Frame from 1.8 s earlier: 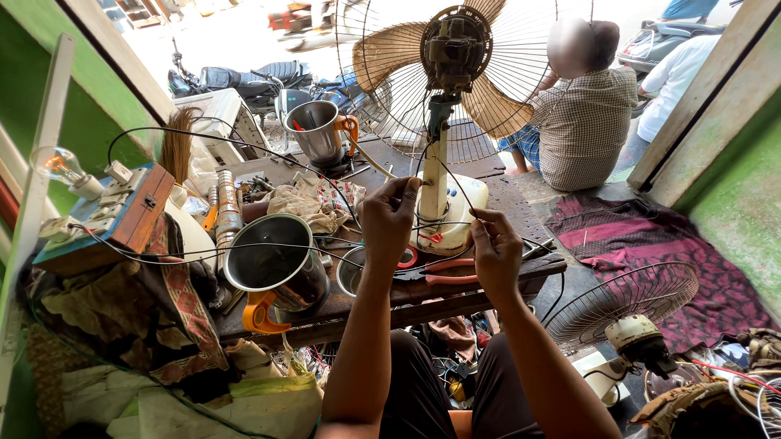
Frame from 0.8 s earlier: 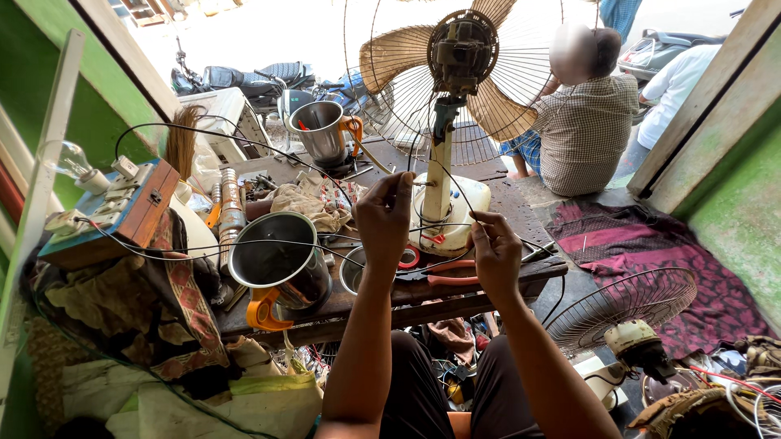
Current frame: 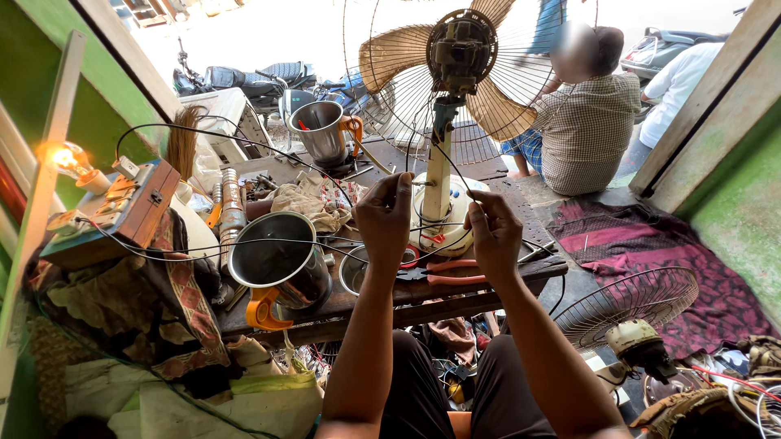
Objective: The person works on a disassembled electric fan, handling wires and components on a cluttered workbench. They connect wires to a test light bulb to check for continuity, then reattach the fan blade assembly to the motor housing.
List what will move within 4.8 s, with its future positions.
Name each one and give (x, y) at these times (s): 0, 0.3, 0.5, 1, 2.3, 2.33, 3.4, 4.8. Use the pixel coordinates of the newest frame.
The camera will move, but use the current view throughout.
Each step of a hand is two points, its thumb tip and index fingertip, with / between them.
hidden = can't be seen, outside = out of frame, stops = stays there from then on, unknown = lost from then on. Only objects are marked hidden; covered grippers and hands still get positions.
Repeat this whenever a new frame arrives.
black test lead with white plug: (290, 241) (289, 240) (290, 240) (293, 241) (292, 231) (292, 231) (326, 242) (323, 237)
left hand: (405, 176)/(407, 175) (401, 183)/(405, 182) (412, 192)/(414, 189) (419, 184)/(419, 183) (410, 181)/(410, 180) (410, 181)/(409, 180) (434, 235)/(436, 221) (47, 217)/(8, 212)
right hand: (473, 206)/(468, 195) (482, 215)/(479, 202) (480, 219)/(479, 207) (479, 227)/(476, 217) (482, 198)/(479, 189) (483, 200)/(481, 190) (430, 245)/(428, 237) (412, 232)/(412, 224)

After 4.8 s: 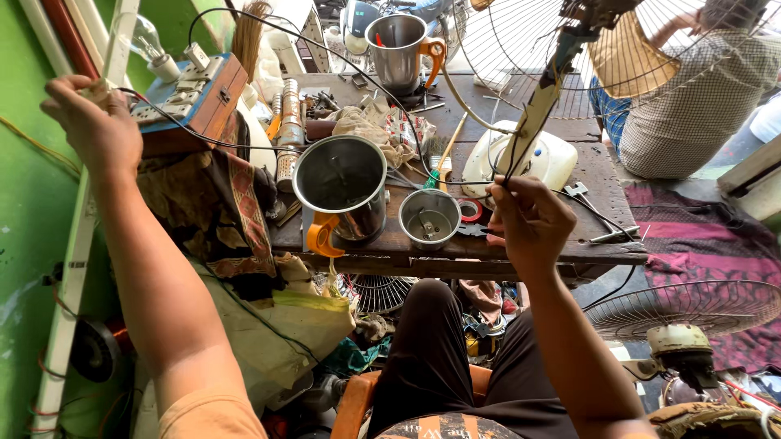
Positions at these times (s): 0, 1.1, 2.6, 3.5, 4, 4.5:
large steel mixer jar with orange handle: (342, 187) (342, 187) (310, 208) (320, 193) stops
beige cloth rag: (381, 126) (381, 126) (361, 134) (356, 130) (356, 154) (356, 154)
left hand: (116, 103)/(80, 90) (284, 197)/(294, 181) (290, 264)/(287, 254) (303, 249)/(295, 241) stops
right hand: (497, 191)/(499, 181) (393, 191)/(386, 176) (391, 150)/(382, 148) (377, 135)/(373, 126) (383, 141)/(372, 129) (377, 136)/(373, 120)

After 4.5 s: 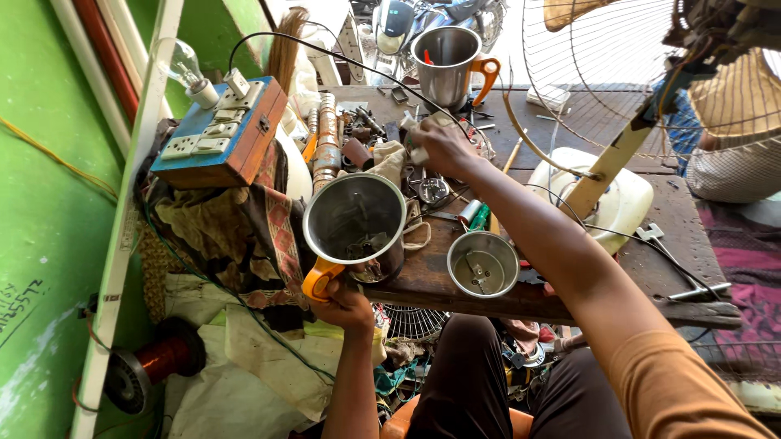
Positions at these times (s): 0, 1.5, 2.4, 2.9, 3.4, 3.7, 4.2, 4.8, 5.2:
small white capacitor with wires: (415, 143) (631, 273) (661, 249) (679, 236) (635, 239) (610, 241) stops
left hand: (329, 280)/(323, 270) (571, 253)/(578, 236) (603, 232)/(596, 220) (622, 216)/(611, 208) (624, 168)/(616, 159) (631, 165)/(629, 156) (646, 175)/(653, 163) (641, 174)/(650, 161) (636, 176)/(649, 164)
right hand: (415, 158)/(412, 140) (581, 253)/(606, 221) (617, 230)/(622, 222) (640, 214)/(643, 211) (657, 170)/(674, 160) (658, 172)/(667, 163) (664, 175)/(670, 172) (669, 172)/(672, 172) (660, 180)/(678, 171)

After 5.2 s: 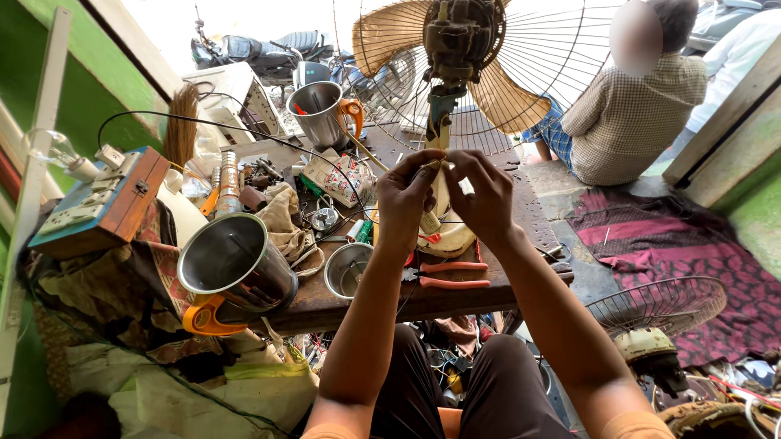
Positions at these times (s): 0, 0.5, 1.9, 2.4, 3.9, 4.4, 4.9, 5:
left hand: (433, 168)/(441, 157) (424, 169)/(427, 157) (431, 143)/(427, 137) (435, 153)/(432, 140) (435, 142)/(439, 134) (433, 143)/(437, 135) stops
right hand: (447, 167)/(452, 158) (452, 156)/(447, 178) (457, 142)/(457, 135) (455, 141)/(455, 138) (444, 143)/(445, 144) (445, 141)/(445, 146) (441, 153)/(450, 142) (435, 144)/(440, 145)

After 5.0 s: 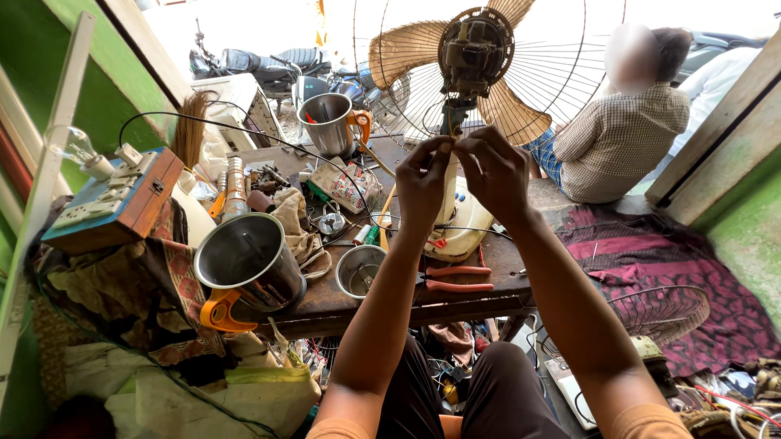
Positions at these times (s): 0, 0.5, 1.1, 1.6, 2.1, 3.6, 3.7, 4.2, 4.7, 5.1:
black test lead with white plug: hidden hidden (406, 314) (406, 314) (406, 314) (392, 242) (408, 235) (533, 226) (488, 277) (498, 277)
left hand: (447, 148)/(451, 142) (431, 144)/(418, 134) (423, 140)/(418, 131) (314, 259)/(308, 250) (326, 252)/(330, 239) (341, 219)/(334, 207) (344, 220)/(339, 215) (340, 184)/(318, 174) (278, 230)/(252, 237) (208, 256)/(213, 235)
right hand: (456, 148)/(461, 149) (441, 158)/(456, 151) (500, 237)/(509, 232) (472, 286)/(476, 278) (427, 342)/(429, 331) (476, 144)/(456, 144) (561, 153)/(545, 156) outside (693, 229)/(674, 217) (694, 244)/(659, 232)

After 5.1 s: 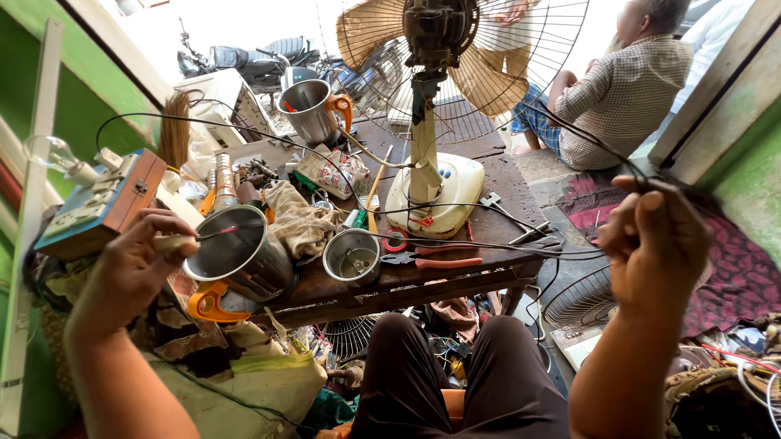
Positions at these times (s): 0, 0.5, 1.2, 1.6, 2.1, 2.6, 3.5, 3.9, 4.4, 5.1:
black test lead with white plug: (464, 246) (446, 277) (323, 257) (307, 250) (305, 240) (296, 239) (261, 228) (268, 228) stops
left hand: (192, 252)/(195, 232) (177, 305)/(186, 273) (80, 217)/(74, 185) (65, 226)/(73, 197) (63, 229)/(78, 200) (222, 237)/(205, 211) (344, 218)/(340, 206) (348, 187)/(345, 180) (353, 182)/(349, 175) (352, 182)/(347, 174)
right hand: (655, 198)/(624, 190) (653, 209)/(618, 201) (486, 227)/(461, 220) (430, 223)/(406, 220) (434, 219)/(416, 208) (417, 229)/(414, 224) (461, 211)/(463, 200) (459, 214)/(459, 212) stops

